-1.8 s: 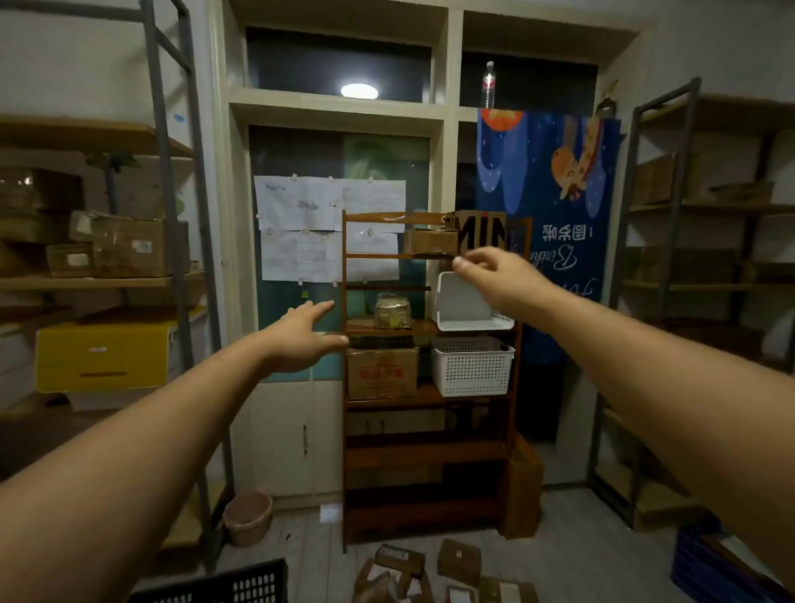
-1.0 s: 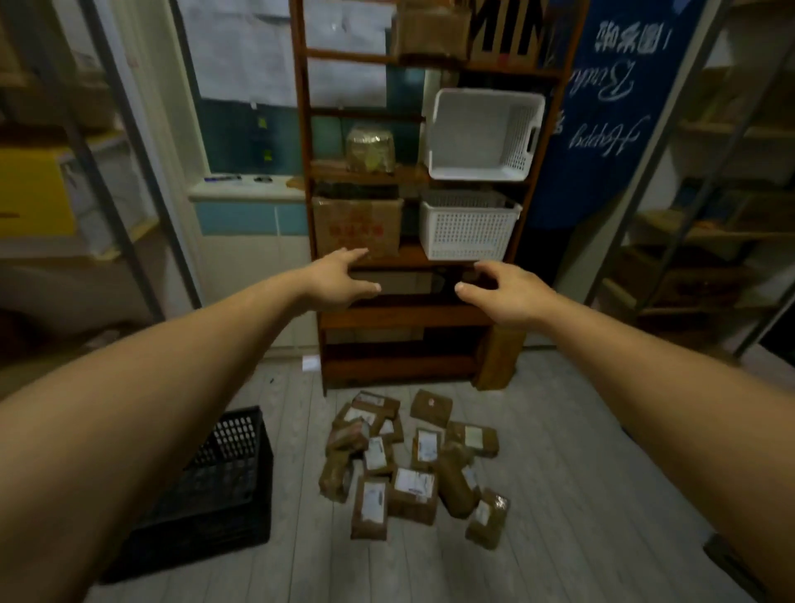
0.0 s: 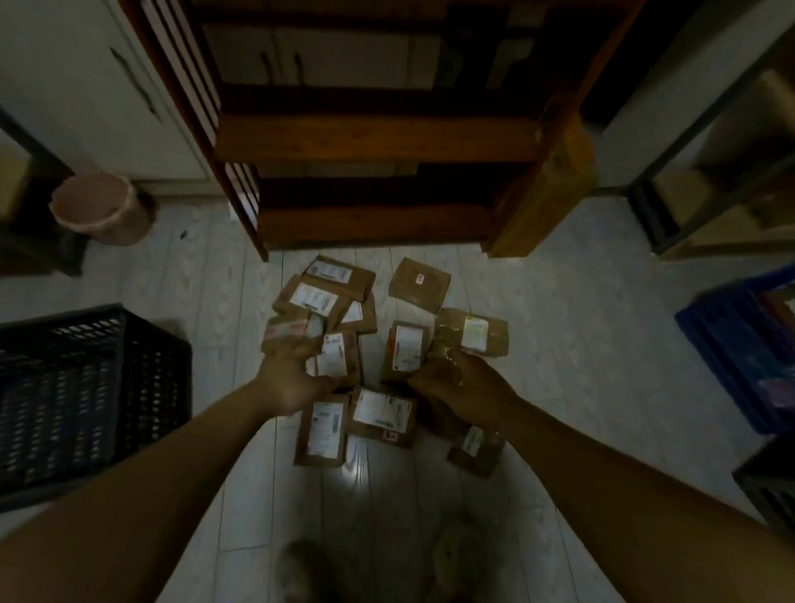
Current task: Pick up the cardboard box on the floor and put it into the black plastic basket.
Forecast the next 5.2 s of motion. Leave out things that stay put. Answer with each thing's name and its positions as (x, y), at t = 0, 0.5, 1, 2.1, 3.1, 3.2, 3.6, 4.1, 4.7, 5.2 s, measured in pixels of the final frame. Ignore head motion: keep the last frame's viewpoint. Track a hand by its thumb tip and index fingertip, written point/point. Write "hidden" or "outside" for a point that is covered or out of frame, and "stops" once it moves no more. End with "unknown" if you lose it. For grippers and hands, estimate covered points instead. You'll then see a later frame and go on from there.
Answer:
cardboard box with large white label and red-edged sticker: (381, 416) (383, 417) (373, 407) hidden outside outside outside outside outside outside
left hand: (339, 382)/(338, 350) (378, 412)/(367, 391) (353, 416)/(340, 384) unknown
right hand: (410, 374)/(416, 354) (394, 421)/(410, 403) (397, 415)/(413, 390) unknown

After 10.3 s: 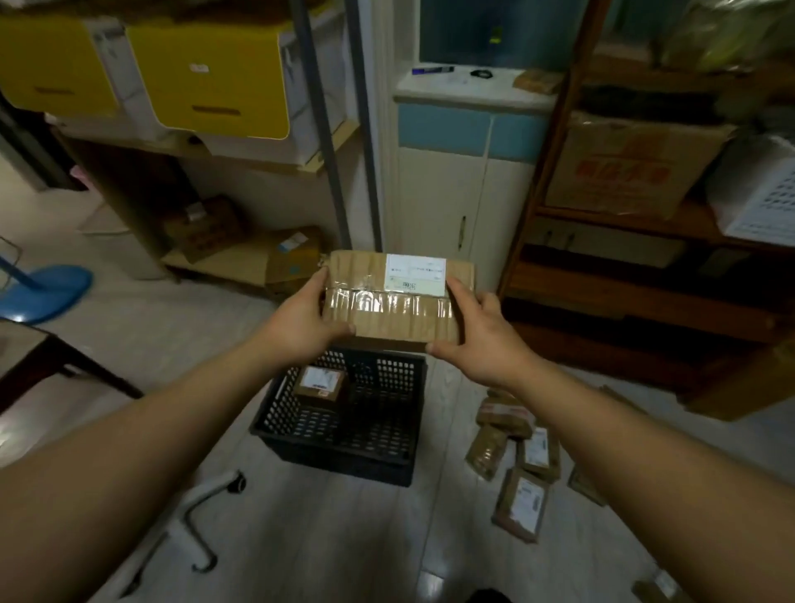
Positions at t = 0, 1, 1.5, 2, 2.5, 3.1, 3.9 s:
tape-wrapped cardboard box with small white label: (397, 298) (361, 331) (362, 384) (366, 393) stops
left hand: (355, 326)/(333, 258) (344, 344)/(341, 308) (340, 392)/(342, 368) (324, 406)/(332, 379) (322, 393)/(326, 373) (316, 352)/(312, 317) (571, 420)/(572, 336)
right hand: (424, 345)/(449, 266) (360, 348)/(383, 319) (365, 398)/(380, 376) (370, 406)/(380, 388) (360, 403)/(374, 383) (358, 355)/(382, 330) (777, 544)/outside

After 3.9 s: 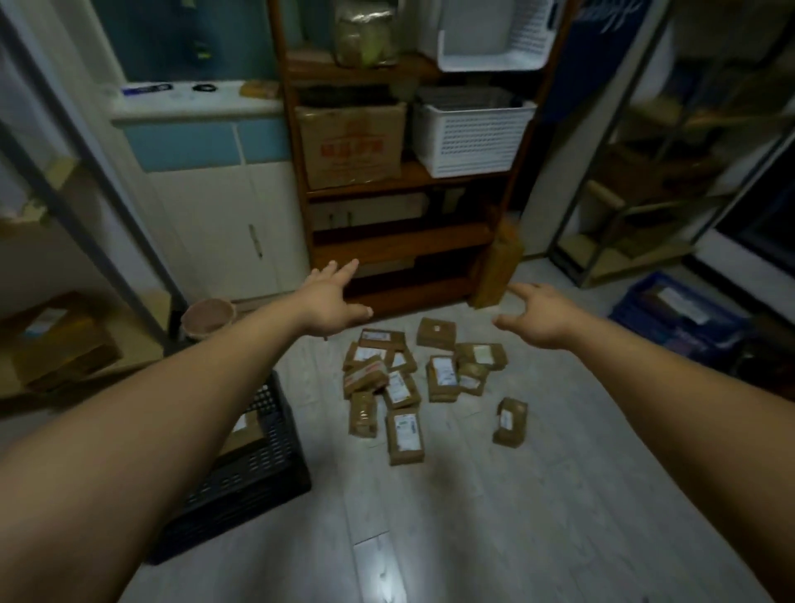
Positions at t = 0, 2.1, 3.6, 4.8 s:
cardboard box with yellow and red tape: (442, 377) (444, 372) (292, 271) (178, 312)
left hand: (373, 307)/(353, 256) (443, 378)/(435, 375) (285, 294)/(253, 260) (153, 330)/(154, 318)
right hand: (489, 313)/(511, 279) (455, 382)/(459, 380) (310, 278)/(318, 237) (162, 316)/(196, 289)

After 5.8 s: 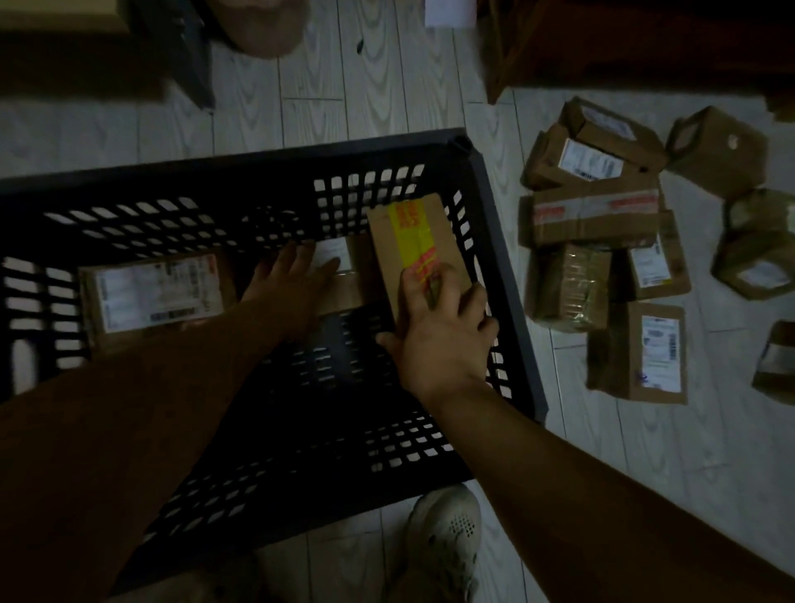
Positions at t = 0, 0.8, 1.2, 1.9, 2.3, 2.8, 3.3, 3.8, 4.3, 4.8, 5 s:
cardboard box with yellow and red tape: (420, 261) (407, 262) (414, 286) stops
left hand: (325, 315)/(334, 249) (310, 309)/(320, 253) (317, 312)/(314, 245) unknown
right hand: (379, 326)/(409, 261) (373, 313)/(387, 261) (368, 328)/(387, 273) unknown

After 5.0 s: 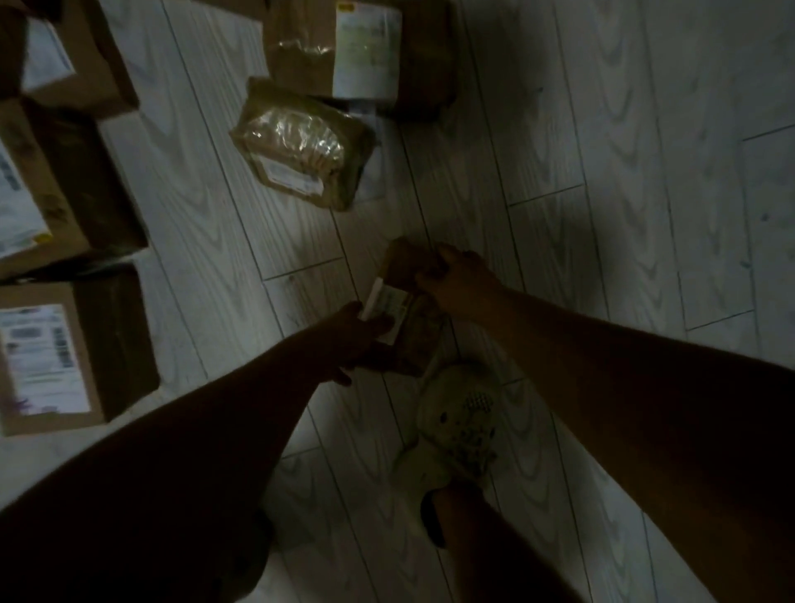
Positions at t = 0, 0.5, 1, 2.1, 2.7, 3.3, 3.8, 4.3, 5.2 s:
small taped cardboard box with white and yellow label: (400, 308) (284, 267) hidden hidden hidden hidden hidden outside hidden
left hand: (395, 320)/(362, 305) (195, 310)/(132, 239) unknown
right hand: (414, 272)/(440, 241) (357, 238)/(398, 215) unknown

